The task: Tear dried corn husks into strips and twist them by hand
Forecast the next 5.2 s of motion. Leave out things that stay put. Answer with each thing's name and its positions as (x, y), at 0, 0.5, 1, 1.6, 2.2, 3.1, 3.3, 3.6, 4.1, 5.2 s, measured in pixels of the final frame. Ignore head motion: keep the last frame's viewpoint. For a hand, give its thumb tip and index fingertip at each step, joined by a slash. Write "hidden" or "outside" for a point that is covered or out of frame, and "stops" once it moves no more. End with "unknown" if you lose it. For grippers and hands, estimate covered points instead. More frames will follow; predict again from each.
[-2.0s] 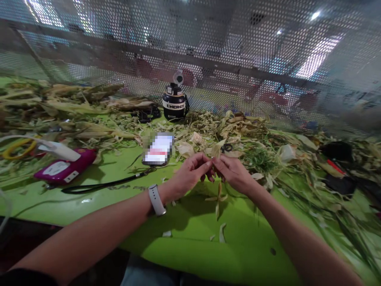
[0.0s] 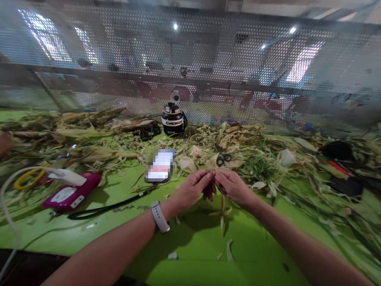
left hand: (216, 174)/(215, 184) (204, 165)/(205, 179) (218, 175)/(216, 183) (216, 175)/(212, 180) (213, 174)/(209, 175) (216, 175)/(215, 179) (215, 174)/(213, 177) (215, 175)/(211, 176) (217, 178)/(211, 175) (214, 174)/(209, 177)
right hand: (212, 171)/(219, 187) (217, 167)/(224, 183) (214, 168)/(220, 185) (219, 166)/(225, 179) (213, 174)/(214, 175) (215, 171)/(218, 167) (214, 172)/(216, 173) (214, 171)/(218, 174) (214, 173)/(222, 182) (213, 174)/(213, 176)

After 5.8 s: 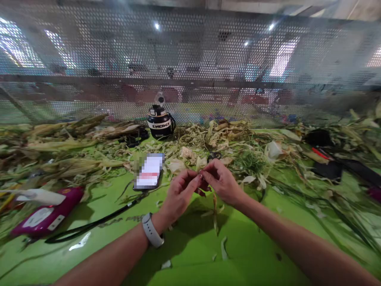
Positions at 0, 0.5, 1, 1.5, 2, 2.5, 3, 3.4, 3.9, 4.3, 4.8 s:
left hand: (203, 177)/(201, 180) (205, 177)/(201, 181) (210, 181)/(203, 186) (205, 176)/(200, 182) stops
right hand: (201, 172)/(205, 174) (201, 172)/(208, 177) (208, 179)/(213, 182) (203, 176)/(211, 181) (204, 173)/(213, 180) (202, 174)/(202, 175) (202, 171)/(206, 176) (201, 172)/(206, 173) (204, 172)/(206, 181) (202, 173)/(202, 182) (203, 170)/(205, 181)

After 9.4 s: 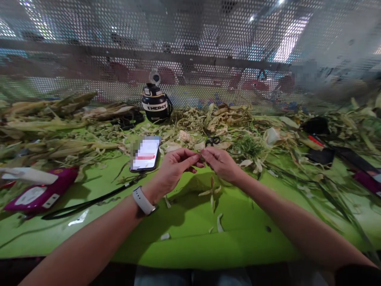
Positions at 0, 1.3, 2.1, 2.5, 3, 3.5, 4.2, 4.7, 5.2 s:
small twisted corn husk strip: (201, 155) (222, 154) (207, 156) (208, 161) (208, 160) (208, 161) hidden hidden hidden
cross-shaped corn husk piece: (212, 191) (201, 164) (200, 161) (201, 160) (203, 160) (203, 158) (207, 160) (200, 162) (201, 161)
left hand: (200, 159)/(199, 158) (208, 162)/(204, 160) (206, 158)/(202, 158) (207, 163)/(206, 160) (207, 165)/(205, 162) (207, 166)/(205, 155) (209, 166)/(209, 160) (206, 164)/(202, 162) (205, 162)/(203, 154)
right hand: (201, 152)/(207, 163) (224, 152)/(224, 162) (211, 161)/(213, 170) (210, 161)/(211, 171) (209, 162)/(213, 174) (211, 162)/(214, 167) (216, 170)/(208, 169) (212, 169)/(206, 165) (212, 170)/(202, 166)

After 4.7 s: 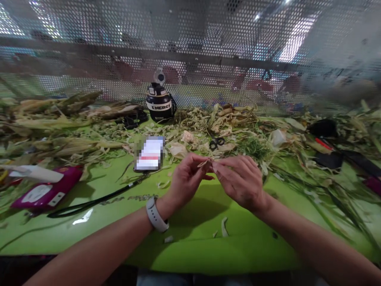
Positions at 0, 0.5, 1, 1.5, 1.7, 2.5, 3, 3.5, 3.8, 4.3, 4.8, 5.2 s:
left hand: (211, 166)/(208, 164) (210, 164)/(209, 155) (209, 161)/(206, 150) (204, 157)/(199, 148) (204, 155)/(198, 144) (213, 163)/(213, 168) (212, 166)/(210, 172) (211, 165)/(209, 172) (210, 165)/(209, 171) (212, 174)/(213, 178) stops
right hand: (218, 172)/(211, 167) (218, 172)/(207, 168) (215, 172)/(205, 170) (209, 178)/(198, 170) (212, 178)/(205, 171) (217, 167)/(216, 171) (214, 167)/(216, 171) (215, 165)/(216, 174) (215, 165)/(216, 175) (209, 177)/(207, 165) (207, 178)/(207, 171) (207, 175)/(204, 167)

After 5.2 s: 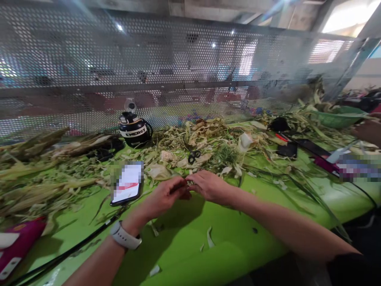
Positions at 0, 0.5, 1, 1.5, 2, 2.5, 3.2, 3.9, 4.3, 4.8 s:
cross-shaped corn husk piece: (188, 183) (187, 182) (188, 181) (160, 163) (154, 161) (155, 160) (157, 161) (159, 161) (169, 164) (173, 169)
small black scissors: (193, 156) (193, 156) (192, 154) (199, 154) (205, 150) (190, 152) (200, 154) (200, 154) hidden hidden
thin pale corn husk strip: hidden hidden hidden hidden hidden hidden hidden (201, 183) (182, 168) (181, 160)
left hand: (189, 189)/(190, 192) (188, 188)/(189, 193) (188, 187)/(188, 192) (162, 162)/(162, 163) (154, 159)/(154, 160) (155, 159)/(154, 160) (157, 161)/(157, 162) (160, 161)/(159, 162) (169, 167)/(169, 165) (176, 171)/(174, 172)
right hand: (188, 189)/(184, 181) (189, 188)/(184, 179) (194, 154)/(199, 154) (199, 157)/(202, 155) (203, 151)/(202, 148) (183, 154)/(184, 154) (195, 133)/(194, 132) (203, 182)/(212, 184) (184, 171)/(184, 172) (186, 155)/(187, 154)

